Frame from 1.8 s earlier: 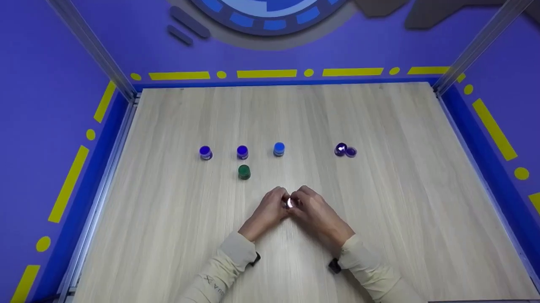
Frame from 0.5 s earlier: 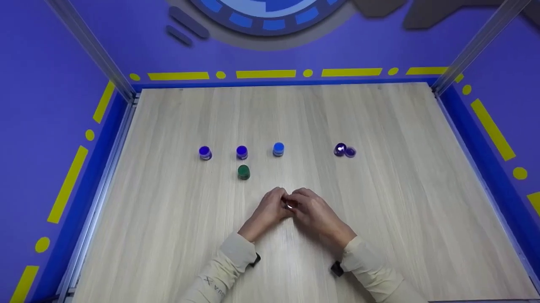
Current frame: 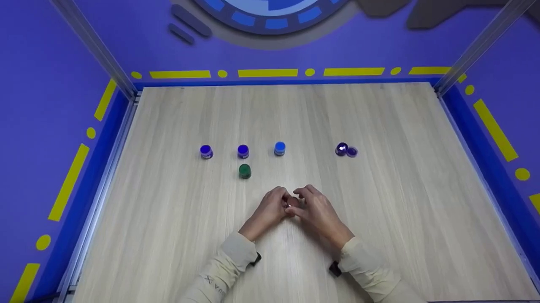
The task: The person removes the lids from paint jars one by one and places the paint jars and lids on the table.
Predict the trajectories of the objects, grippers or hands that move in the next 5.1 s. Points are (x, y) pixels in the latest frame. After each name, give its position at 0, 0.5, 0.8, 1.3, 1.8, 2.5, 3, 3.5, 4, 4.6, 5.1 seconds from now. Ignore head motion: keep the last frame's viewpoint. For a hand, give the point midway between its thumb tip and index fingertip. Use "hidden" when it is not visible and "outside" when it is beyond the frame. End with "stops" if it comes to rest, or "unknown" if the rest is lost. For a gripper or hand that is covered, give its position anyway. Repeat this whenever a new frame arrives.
brown paint jar: (289, 204) (288, 204) (289, 204) (290, 203) (289, 204) (290, 205) (292, 205) (292, 206) (293, 205) (299, 193) (302, 180)
brown jar lid: (293, 202) (292, 203) (290, 202) (292, 202) (292, 202) (298, 201) (311, 200) (324, 197) (331, 195) (340, 189) (343, 187)
left hand: (294, 209) (294, 209) (292, 209) (294, 208) (291, 208) (296, 209) (296, 208) (297, 211) (298, 209) (303, 198) (306, 185)
right hand: (294, 204) (293, 206) (293, 205) (294, 205) (293, 206) (300, 205) (311, 204) (322, 201) (333, 196) (341, 191) (345, 190)

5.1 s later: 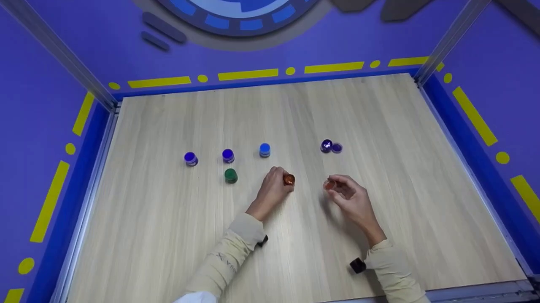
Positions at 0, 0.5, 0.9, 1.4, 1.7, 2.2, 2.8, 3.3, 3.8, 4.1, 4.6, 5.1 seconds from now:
brown paint jar: (289, 180) (293, 171) (295, 163) (296, 154) (295, 149) stops
brown jar lid: (329, 184) (332, 182) (333, 180) (333, 176) (330, 174) (319, 164) (305, 149) stops
left hand: (293, 185) (297, 177) (298, 168) (299, 159) (298, 155) (297, 152) (297, 152) (296, 152) (295, 152) stops
right hand: (331, 188) (334, 186) (335, 184) (334, 181) (331, 178) (320, 168) (308, 154) (306, 152) stops

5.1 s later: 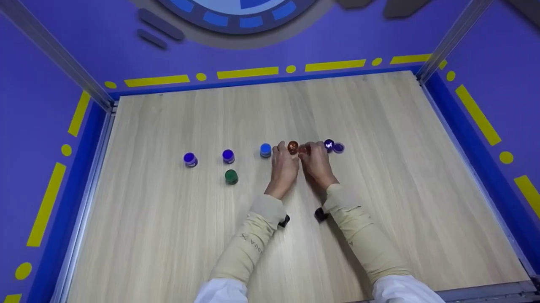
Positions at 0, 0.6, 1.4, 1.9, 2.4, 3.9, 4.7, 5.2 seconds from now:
light blue paint jar: (266, 152) (266, 152) (266, 152) (267, 156) (273, 166) (278, 191) (278, 204) (278, 208)
light blue jar lid: (266, 147) (266, 147) (265, 148) (267, 152) (272, 163) (278, 189) (280, 201) (280, 206)
left hand: (293, 153) (269, 146) (271, 152) (272, 157) (277, 168) (283, 195) (283, 207) (284, 209)
right hand: (305, 155) (304, 155) (304, 155) (305, 154) (305, 154) (290, 192) (281, 206) (280, 212)

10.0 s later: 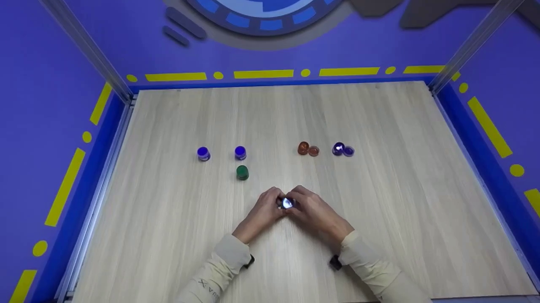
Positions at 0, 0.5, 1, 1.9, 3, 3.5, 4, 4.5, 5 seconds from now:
light blue jar lid: (288, 202) (288, 203) (288, 202) (287, 203) (299, 200) (305, 199) (321, 194) (333, 188) (337, 188)
right hand: (289, 206) (289, 206) (290, 207) (288, 205) (299, 203) (307, 202) (322, 197) (334, 189) (338, 192)

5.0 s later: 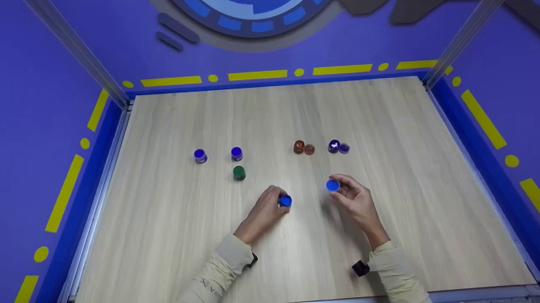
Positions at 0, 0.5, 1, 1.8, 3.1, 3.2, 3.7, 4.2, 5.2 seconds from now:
light blue paint jar: (285, 202) (286, 199) (290, 193) (295, 184) (301, 173) (301, 172) (302, 168) stops
light blue jar lid: (332, 185) (337, 187) (338, 185) (339, 180) (329, 173) (329, 173) (326, 170) (319, 168) (313, 168)
left hand: (291, 205) (291, 203) (296, 196) (300, 188) (306, 177) (306, 176) (306, 172) stops
right hand: (334, 189) (339, 190) (340, 189) (340, 183) (332, 177) (332, 176) (329, 174) (323, 171) (317, 171)

